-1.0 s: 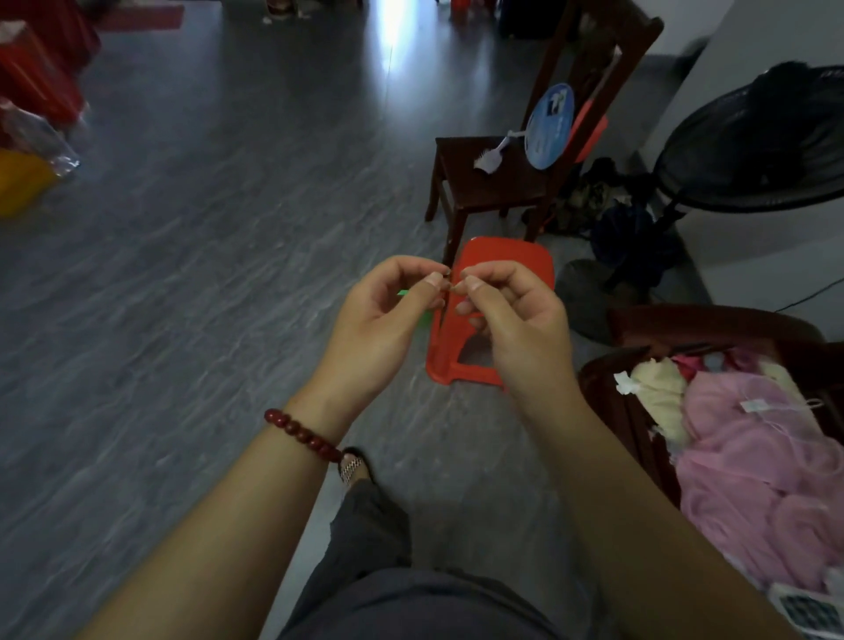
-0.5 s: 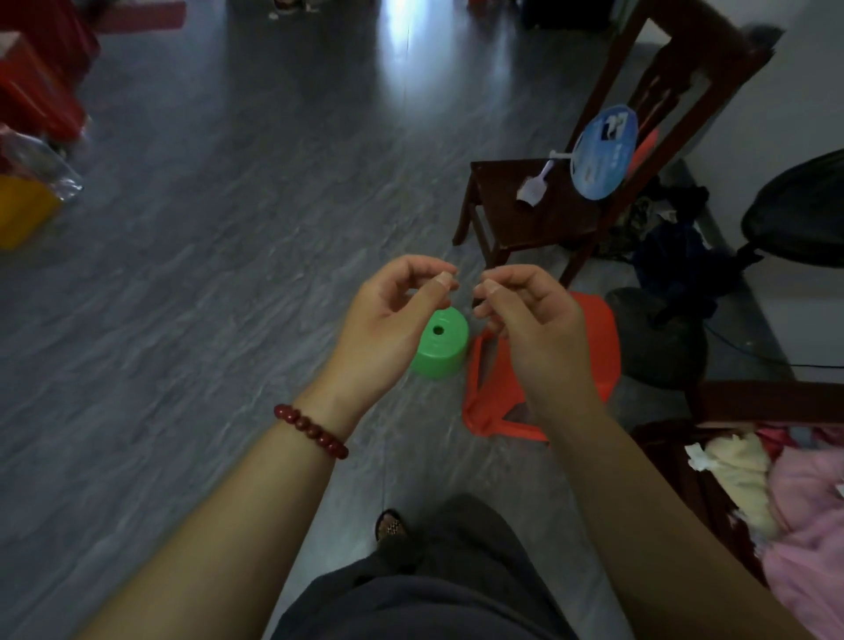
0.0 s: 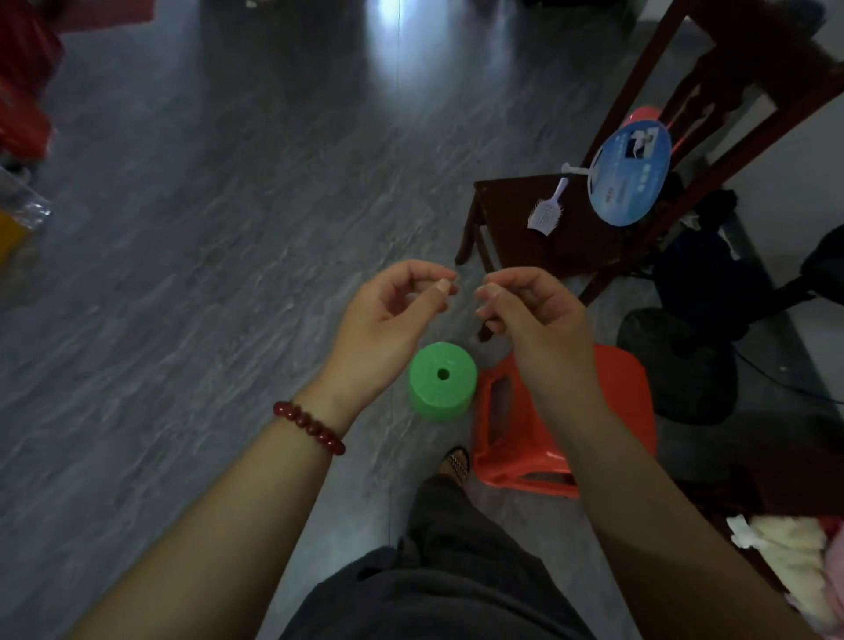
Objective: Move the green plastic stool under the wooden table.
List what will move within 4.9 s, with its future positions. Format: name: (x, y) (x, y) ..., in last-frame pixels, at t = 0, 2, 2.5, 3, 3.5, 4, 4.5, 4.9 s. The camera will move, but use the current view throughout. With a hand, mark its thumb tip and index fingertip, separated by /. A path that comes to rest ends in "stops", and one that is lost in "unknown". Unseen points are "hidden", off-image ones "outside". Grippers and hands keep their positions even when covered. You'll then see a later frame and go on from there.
green round plastic stool: (443, 379) (443, 379) (443, 380) (443, 339) (461, 284) (458, 274) (536, 354) (598, 488)
left hand: (447, 281)/(461, 276) (441, 363)/(443, 365) unknown
right hand: (486, 289)/(485, 282) (445, 370)/(445, 371) (438, 374)/(442, 373) (441, 335)/(445, 322) (457, 275)/(462, 265) (438, 251)/(451, 253) (501, 332)/(534, 328) (574, 478)/(604, 492)

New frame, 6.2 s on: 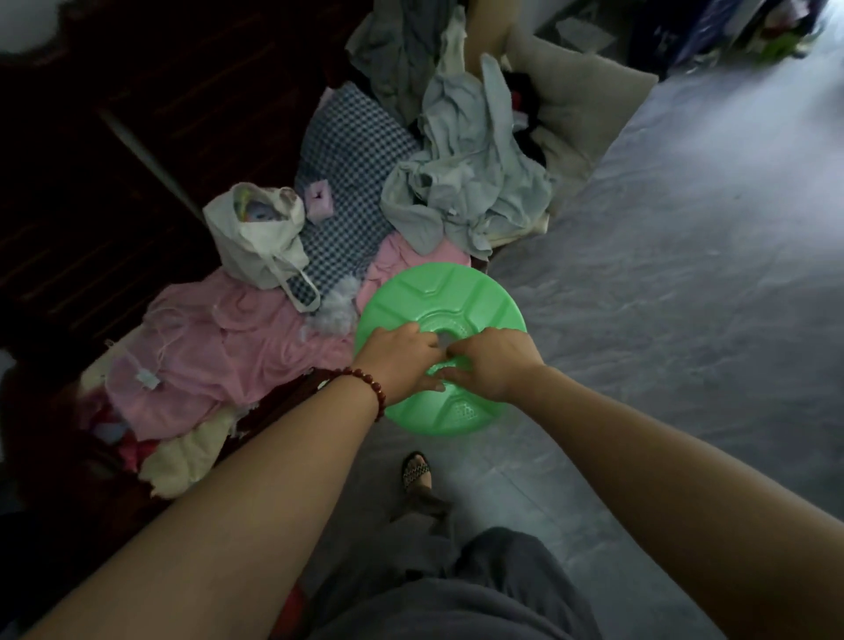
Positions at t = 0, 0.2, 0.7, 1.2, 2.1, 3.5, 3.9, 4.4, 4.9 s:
green round plastic stool: (442, 346) (465, 295) (605, 182) (710, 85) outside outside outside outside outside
left hand: (447, 383)/(449, 347) (466, 329)/(473, 297) (609, 204)/(606, 190) (711, 102)/(714, 91) outside outside outside outside outside
right hand: (435, 369)/(442, 348) (458, 314)/(466, 300) (602, 188)/(602, 186) (710, 84)/(707, 88) outside outside outside outside outside

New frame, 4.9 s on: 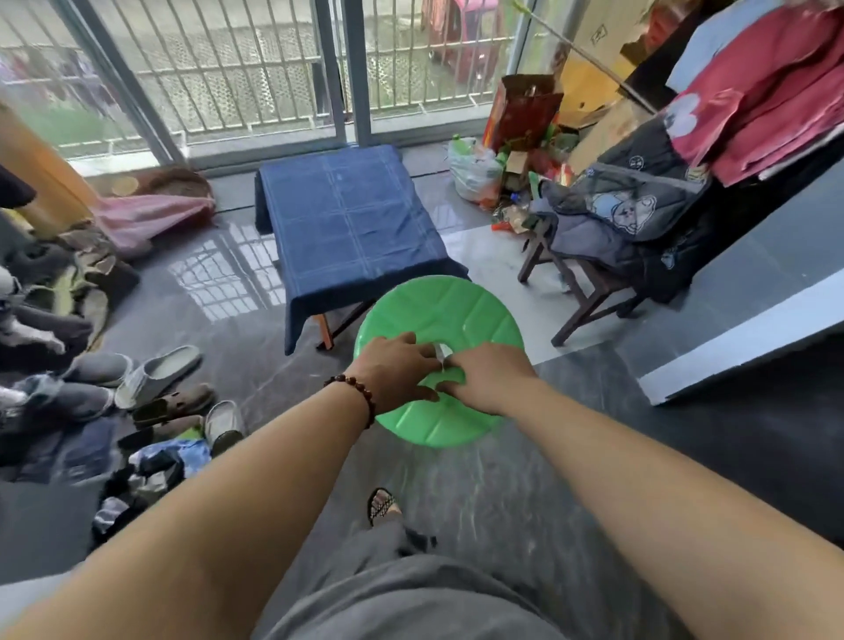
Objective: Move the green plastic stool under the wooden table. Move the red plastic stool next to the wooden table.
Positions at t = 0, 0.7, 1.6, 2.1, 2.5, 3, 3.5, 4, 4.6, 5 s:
green round plastic stool: (439, 359) (421, 279) (398, 315) (397, 344) (394, 357) (393, 362) stops
left hand: (443, 391)/(449, 359) (423, 273)/(426, 255) (401, 320)/(393, 306) (391, 353)/(391, 338) (388, 358)/(391, 346) (389, 361)/(389, 354) (387, 369)/(394, 353) (377, 311)/(372, 303) (324, 197)/(321, 198) (323, 172)/(317, 172)
right hand: (436, 382)/(437, 356) (424, 275)/(426, 271) (400, 309)/(401, 307) (397, 341)/(400, 339) (396, 358)/(398, 354) (395, 361)/(398, 358) (400, 355)/(395, 354) (381, 313)/(377, 306) (334, 203)/(331, 190) (337, 181)/(336, 163)

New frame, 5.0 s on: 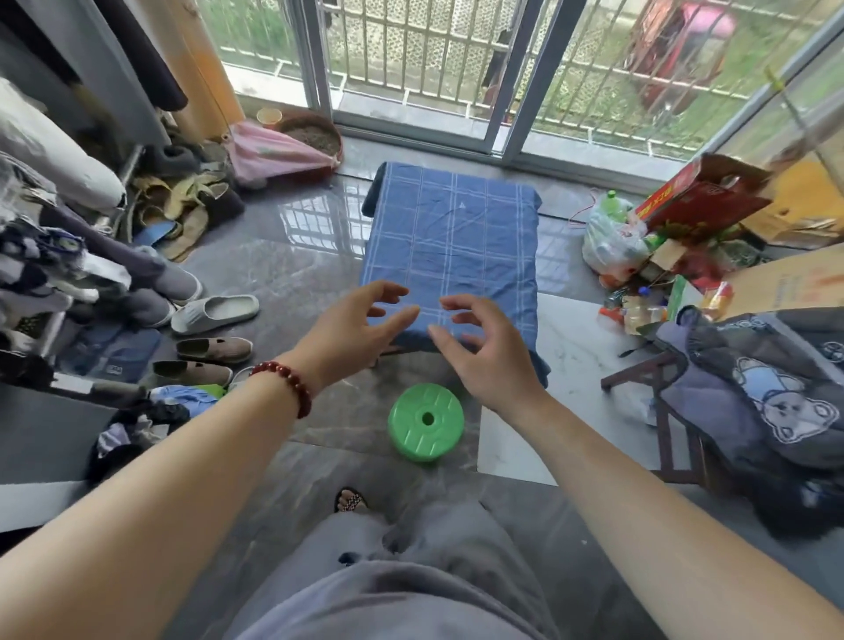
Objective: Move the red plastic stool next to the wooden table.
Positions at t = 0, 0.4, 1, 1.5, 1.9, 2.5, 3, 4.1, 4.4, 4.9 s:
left hand: (418, 306)/(414, 292) (495, 313)/(478, 289) (511, 441)/(513, 417) outside outside unknown
right hand: (429, 325)/(439, 301) (501, 323)/(521, 303) (555, 432)/(572, 441) outside outside outside unknown

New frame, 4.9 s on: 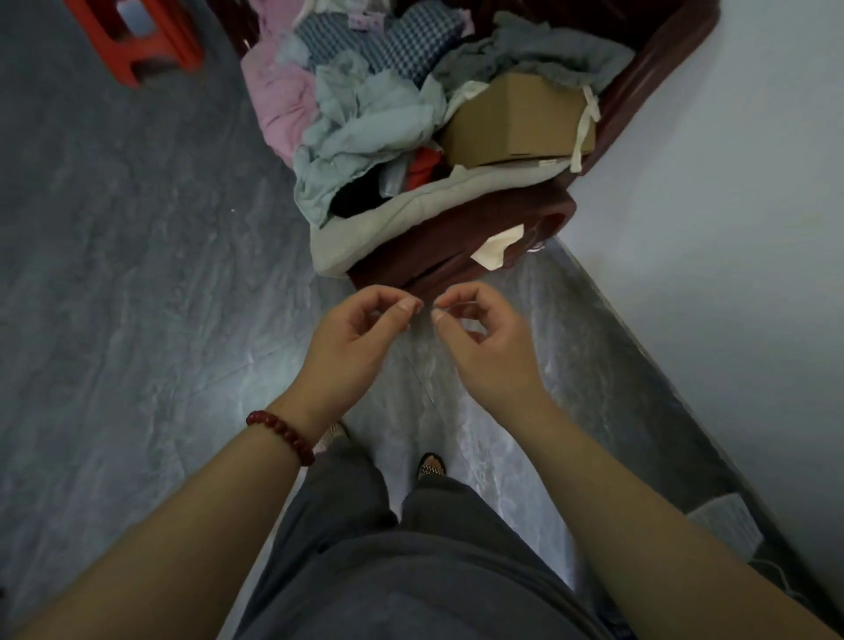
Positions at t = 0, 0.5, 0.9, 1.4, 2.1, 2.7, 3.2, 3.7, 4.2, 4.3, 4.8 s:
left hand: (409, 299)/(424, 303) (216, 111)/(229, 115) (91, 19)/(101, 19) outside outside outside outside outside outside outside outside
right hand: (431, 312)/(435, 306) (255, 135)/(251, 125) (138, 43)/(127, 27) outside outside outside outside outside outside outside outside

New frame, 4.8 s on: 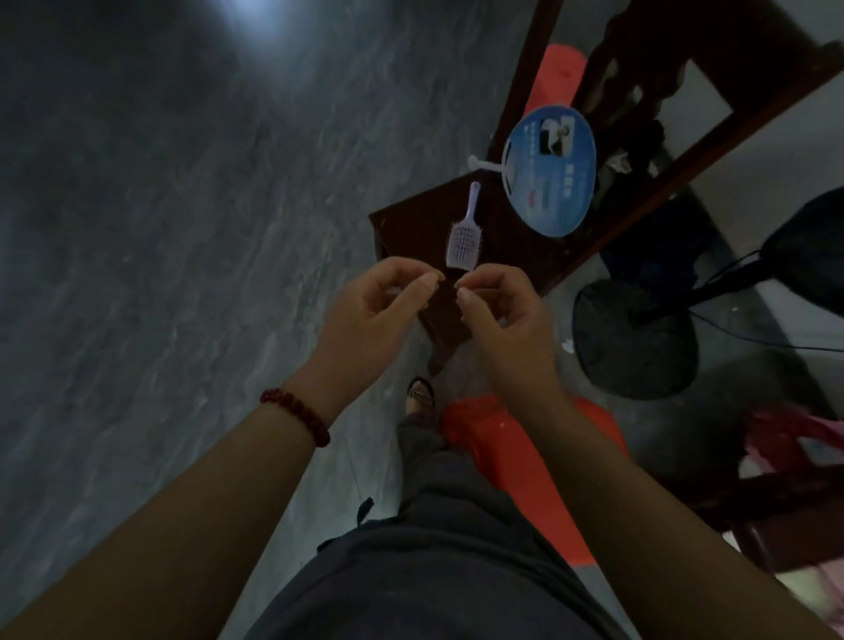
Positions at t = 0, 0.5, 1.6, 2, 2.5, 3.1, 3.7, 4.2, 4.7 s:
left hand: (429, 273)/(446, 277) (424, 0)/(433, 4) outside outside outside outside outside (544, 56)/(564, 62) (542, 57)/(558, 63)
right hand: (463, 292)/(463, 287) (454, 42)/(453, 41) outside outside outside outside outside (555, 59)/(561, 67) (548, 68)/(562, 79)

